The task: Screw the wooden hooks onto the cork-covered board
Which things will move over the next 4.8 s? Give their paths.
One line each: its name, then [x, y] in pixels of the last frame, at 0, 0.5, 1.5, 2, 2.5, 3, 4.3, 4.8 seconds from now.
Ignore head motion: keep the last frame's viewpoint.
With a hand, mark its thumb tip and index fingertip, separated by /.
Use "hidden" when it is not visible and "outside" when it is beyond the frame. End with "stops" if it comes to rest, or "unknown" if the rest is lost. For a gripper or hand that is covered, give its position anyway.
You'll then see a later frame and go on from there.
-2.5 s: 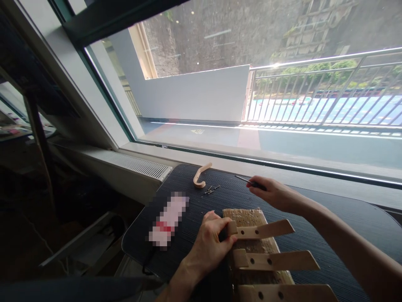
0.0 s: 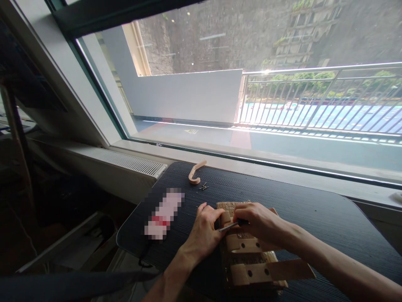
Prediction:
black-handled screwdriver: [236, 224] [235, 222] [233, 212] [247, 213] [246, 217] [245, 217] [233, 220] [236, 217]
left hand: [235, 225]/[228, 226] [233, 226]/[228, 224] [230, 225]/[227, 224] [230, 225]/[229, 217] [230, 226]/[229, 217] [229, 226]/[229, 214] [237, 227]/[234, 218] [240, 227]/[238, 220]
right hand: [235, 225]/[236, 229] [234, 224]/[225, 217] [235, 218]/[235, 218] [254, 217]/[253, 222] [252, 218]/[251, 224] [251, 220]/[251, 225] [237, 223]/[237, 227] [238, 222]/[240, 226]

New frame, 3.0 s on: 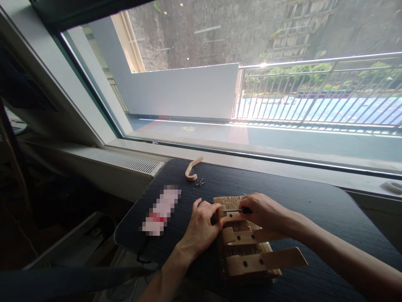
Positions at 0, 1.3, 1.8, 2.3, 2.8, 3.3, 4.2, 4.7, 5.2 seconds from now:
black-handled screwdriver: [241, 211] [229, 213] [232, 211] [233, 211] [233, 206] [233, 205] [254, 204] [256, 209] [257, 213]
wooden hook with two holes: [237, 216] [228, 212] [229, 213] [229, 214] [234, 213] [234, 213] [244, 213] [243, 213] [242, 209]
left hand: [225, 220]/[225, 208] [232, 221]/[230, 212] [236, 220]/[234, 214] [235, 218]/[233, 216] [236, 217]/[233, 216] [235, 216]/[233, 214] [233, 215]/[233, 215] [233, 215]/[232, 214] [231, 212]/[233, 212]
right hand: [247, 213]/[246, 218] [233, 217]/[233, 221] [234, 215]/[236, 219] [233, 218]/[238, 221] [233, 213]/[240, 218] [233, 208]/[239, 214] [259, 208]/[261, 212] [253, 210]/[255, 215] unknown

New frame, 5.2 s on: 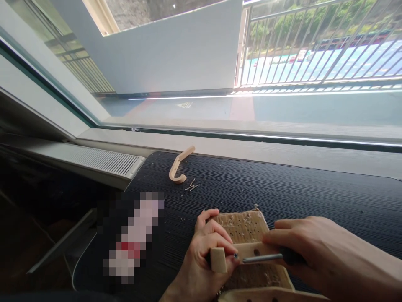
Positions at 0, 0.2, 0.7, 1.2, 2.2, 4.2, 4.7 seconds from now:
black-handled screwdriver: [280, 256] [281, 258] [287, 253] [306, 265] hidden [236, 294] [237, 297]
wooden hook with two holes: [252, 251] [253, 252] [252, 255] [255, 257] [252, 264] [244, 271] [240, 271]
left hand: [234, 254]/[238, 258] [234, 256]/[237, 258] [236, 259]/[237, 261] [236, 261]/[236, 262] [234, 265]/[233, 268] [235, 269]/[234, 268] [239, 278]/[236, 265]

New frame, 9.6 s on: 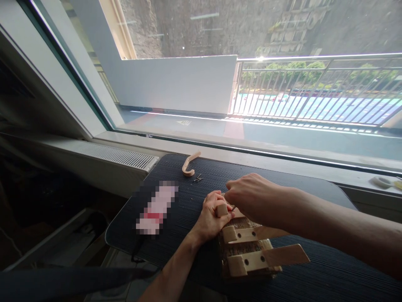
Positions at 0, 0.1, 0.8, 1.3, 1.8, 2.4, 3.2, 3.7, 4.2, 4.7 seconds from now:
right hand: [243, 204]/[239, 210] [240, 202]/[240, 209] [238, 199]/[243, 206] [240, 197]/[244, 205] [241, 197]/[244, 206] [242, 198]/[246, 205] [246, 200]/[246, 204] [242, 197]/[248, 203] [244, 200]/[248, 207] [247, 204]/[244, 208]

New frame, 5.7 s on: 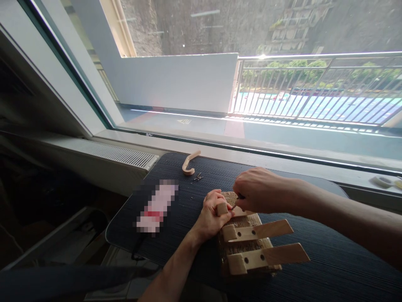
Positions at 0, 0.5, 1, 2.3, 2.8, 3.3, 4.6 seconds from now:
black-handled screwdriver: [239, 198] [233, 204] [233, 206] [237, 205] [238, 203] [234, 205] [241, 200]
right hand: [243, 197]/[250, 203] [241, 198]/[244, 205] [241, 201]/[241, 209] [248, 205]/[243, 209] [246, 205]/[243, 207] [240, 201]/[242, 206] [250, 203]/[246, 205]

